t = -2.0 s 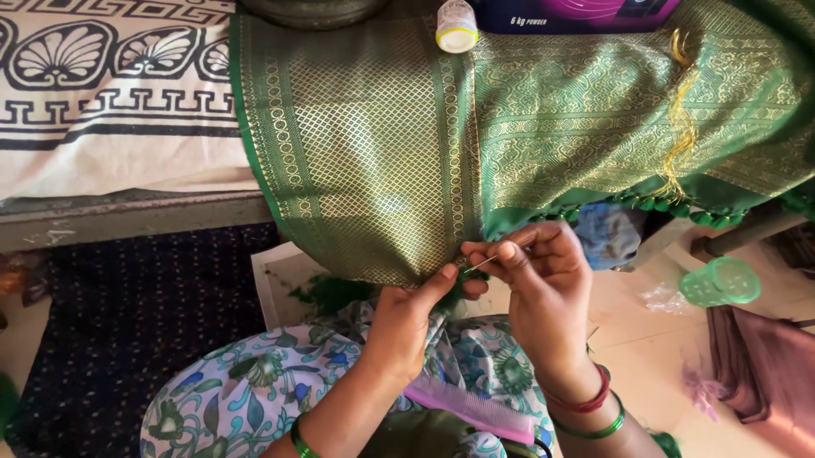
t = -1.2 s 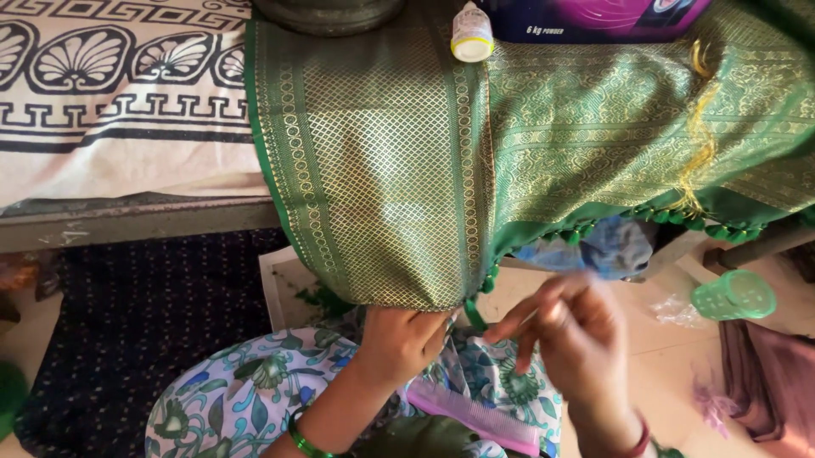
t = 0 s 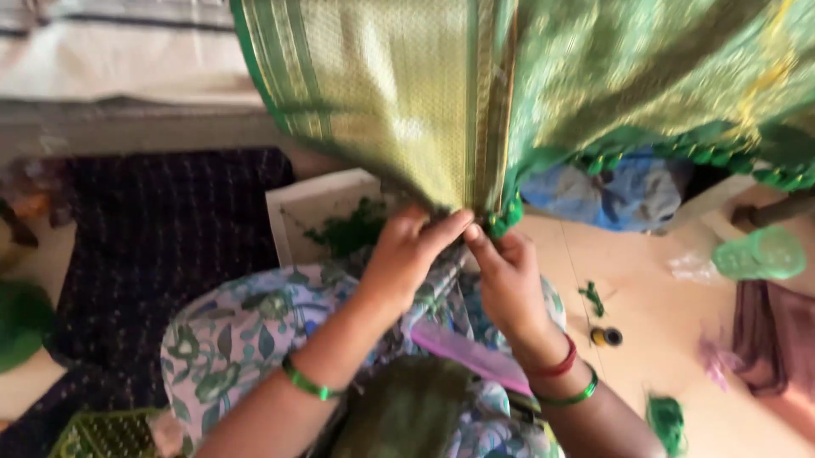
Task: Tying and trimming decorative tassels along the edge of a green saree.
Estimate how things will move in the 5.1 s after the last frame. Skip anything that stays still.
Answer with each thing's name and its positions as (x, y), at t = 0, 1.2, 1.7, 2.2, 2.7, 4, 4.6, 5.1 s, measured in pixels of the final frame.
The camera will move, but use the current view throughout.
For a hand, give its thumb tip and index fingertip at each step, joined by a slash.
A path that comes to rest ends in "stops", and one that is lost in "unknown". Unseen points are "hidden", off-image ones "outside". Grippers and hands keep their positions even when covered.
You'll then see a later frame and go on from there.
green and gold saree: (548, 76) (570, 50) (568, 56) (570, 58) (560, 62) (559, 53) (562, 52) (568, 64)
pink comb: (471, 355) (554, 268) (558, 227) (537, 248) (440, 360) (456, 332) stops
left hand: (456, 221)/(456, 208) (464, 198)/(468, 207) (463, 206)/(462, 205) (463, 207)/(462, 203) (457, 225)/(464, 228) (460, 209)/(453, 193) (468, 216)/(463, 207) (470, 221)/(474, 226)
right hand: (471, 232)/(463, 235) (525, 288)/(510, 278) (536, 246)/(511, 213) (524, 272)/(502, 241) (470, 340)/(475, 298) (471, 215)/(458, 215) (468, 198)/(459, 185) (481, 226)/(462, 227)

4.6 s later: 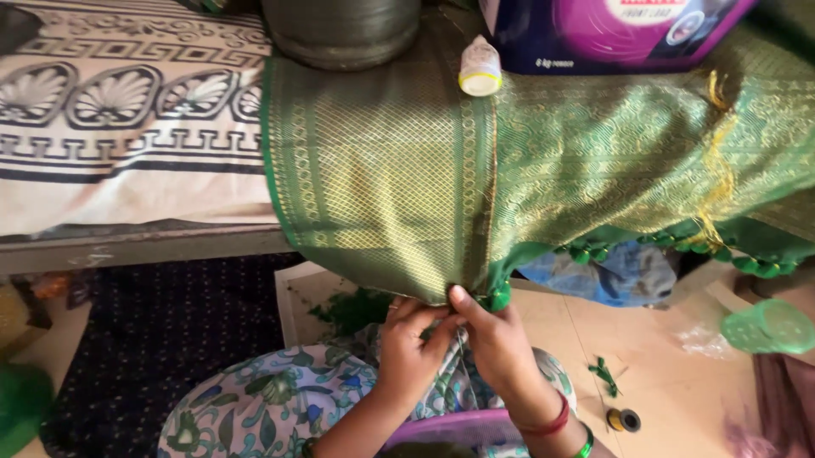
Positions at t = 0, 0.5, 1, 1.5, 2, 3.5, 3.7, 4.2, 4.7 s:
green and gold saree: (532, 168) (541, 175) (540, 175) (547, 174) (550, 169) (535, 177) (544, 173) stops
left hand: (457, 317)/(451, 308) (460, 319)/(465, 322) (458, 309)/(462, 307) (461, 308)/(465, 306) (477, 314)/(483, 316) (458, 304)/(466, 315) (457, 305)/(465, 314) (460, 308)/(466, 316) (468, 330)/(463, 336)
right hand: (457, 296)/(449, 281) (471, 322)/(453, 323) (636, 279)/(618, 263) (685, 272)/(677, 266) (492, 360)/(492, 349) (467, 375)/(473, 328) (487, 376)/(481, 352) (491, 372)/(486, 340) (477, 321)/(453, 308)

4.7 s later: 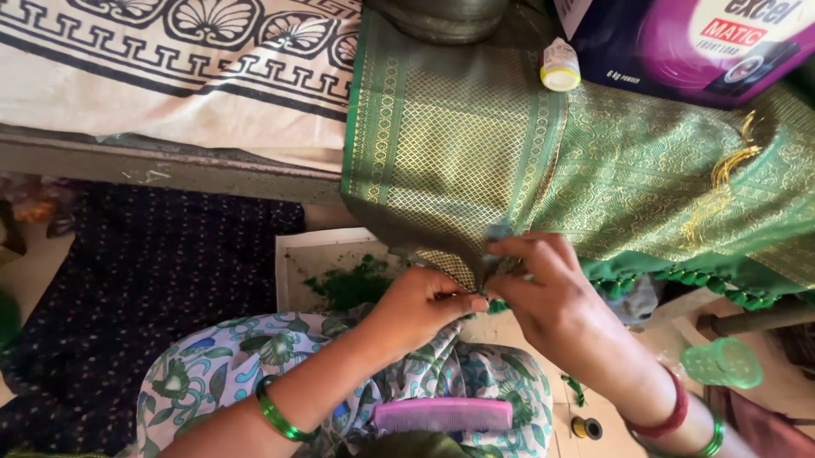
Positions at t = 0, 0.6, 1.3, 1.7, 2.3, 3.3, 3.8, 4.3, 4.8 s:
left hand: (484, 309)/(476, 314) (464, 285)/(467, 277) (467, 301)/(469, 300) (467, 297)/(465, 293) (463, 295)/(456, 285) (453, 293)/(463, 279) (473, 297)/(467, 289) (455, 276)/(447, 295) (454, 292)/(447, 288)
right hand: (509, 297)/(492, 281) (476, 267)/(468, 262) (493, 303)/(496, 290) (510, 322)/(491, 307) (482, 276)/(460, 259) (476, 270)/(463, 267) (489, 292)/(485, 289) (478, 295)/(474, 292) (476, 296)/(476, 292)

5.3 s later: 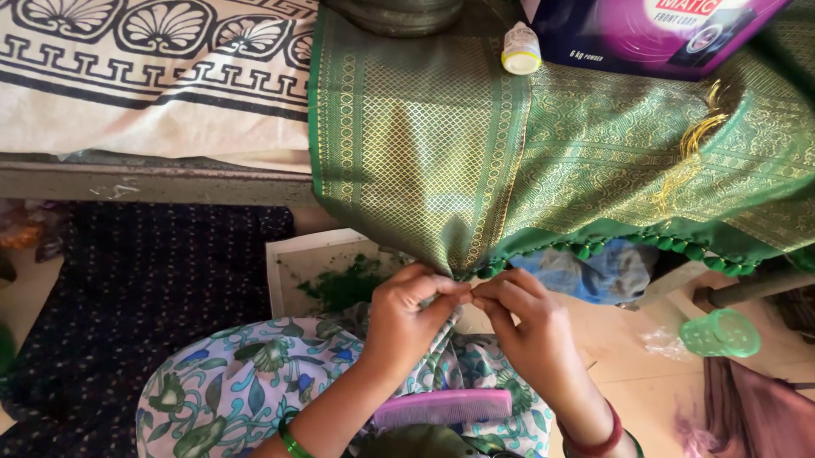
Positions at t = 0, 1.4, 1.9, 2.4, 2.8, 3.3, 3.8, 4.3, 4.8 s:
green and gold saree: (558, 159) (551, 158) (559, 148) (558, 146) (555, 148) stops
left hand: (464, 297)/(462, 287) (459, 318)/(465, 309) (447, 278)/(472, 245) (444, 284)/(452, 263) (453, 278)/(451, 268) (438, 271)/(435, 271) (459, 290)/(459, 279) (442, 284)/(444, 282) (459, 296)/(451, 284)
right hand: (483, 299)/(478, 291) (483, 280)/(486, 272) (480, 280)/(479, 274) (481, 283)/(479, 277) (487, 287)/(477, 278) (495, 286)/(473, 272) (480, 296)/(476, 286) (461, 286)/(458, 268) (469, 283)/(465, 269)

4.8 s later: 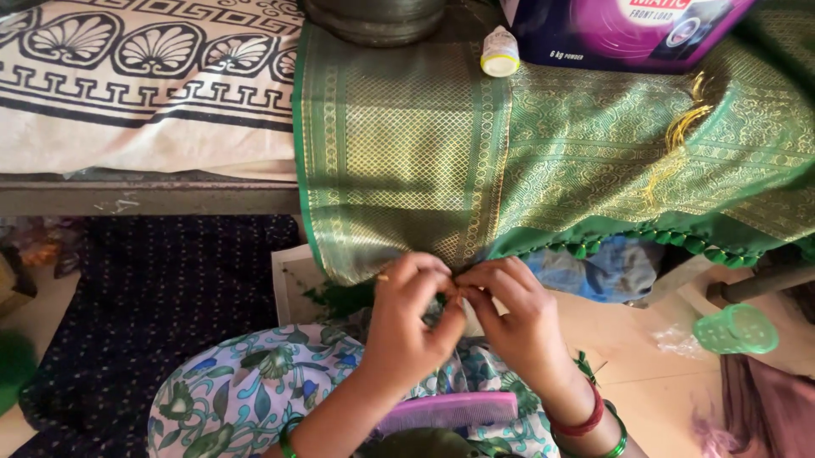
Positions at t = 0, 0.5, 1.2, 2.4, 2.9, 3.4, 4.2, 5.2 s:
green and gold saree: (541, 155) (544, 152) (556, 145) (536, 175) (539, 139) (540, 142) (555, 144) (555, 150)
black-handled scissors: hidden hidden hidden outside (544, 374) (557, 378) (588, 338) (572, 326)
left hand: (459, 304)/(450, 292) (465, 300)/(459, 289) (462, 295)/(456, 295) (450, 262)/(448, 261) (441, 273)/(437, 277) (435, 281)/(430, 284) (442, 302)/(446, 301) (449, 323)/(438, 325)
right hand: (468, 291)/(463, 277) (484, 297)/(476, 289) (494, 308)/(494, 303) outside (571, 437)/(572, 431) (566, 432)/(587, 430) (621, 408)/(634, 361) (622, 383)/(635, 354)

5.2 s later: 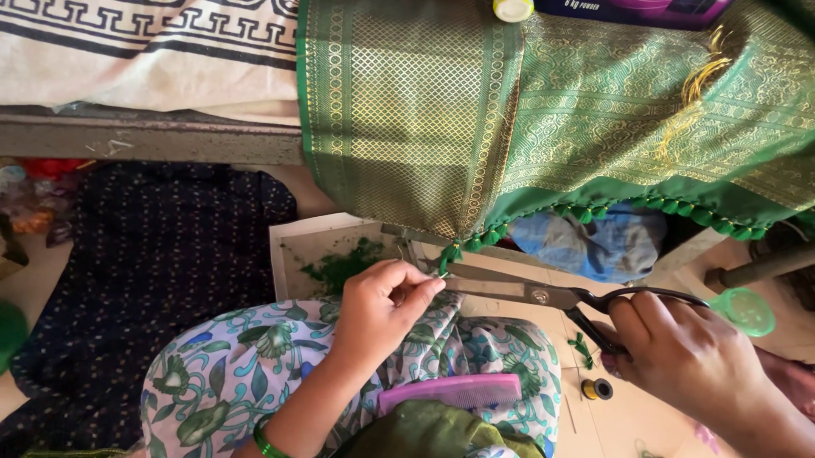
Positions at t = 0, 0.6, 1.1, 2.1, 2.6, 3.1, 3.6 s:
green and gold saree: (550, 108) (554, 109) (554, 109) (554, 109) (554, 109) (552, 142) (536, 122)
black-handled scissors: (563, 298) (532, 333) (474, 399) (462, 410) stops
sewing needle: (442, 277) (415, 290) (382, 263) (451, 331) (572, 393) hidden hidden
left hand: (437, 284)/(426, 286) (406, 291)/(402, 289) (380, 278)/(382, 251) (450, 340)/(448, 302) (441, 350)/(444, 339) (338, 210)/(340, 205) (324, 221)/(326, 218)
right hand: (610, 347)/(625, 317) (561, 387)/(570, 350) (504, 439)/(503, 414) (461, 330)/(460, 324) (569, 385)/(573, 389) (570, 328)/(571, 316) (729, 209)/(705, 198)

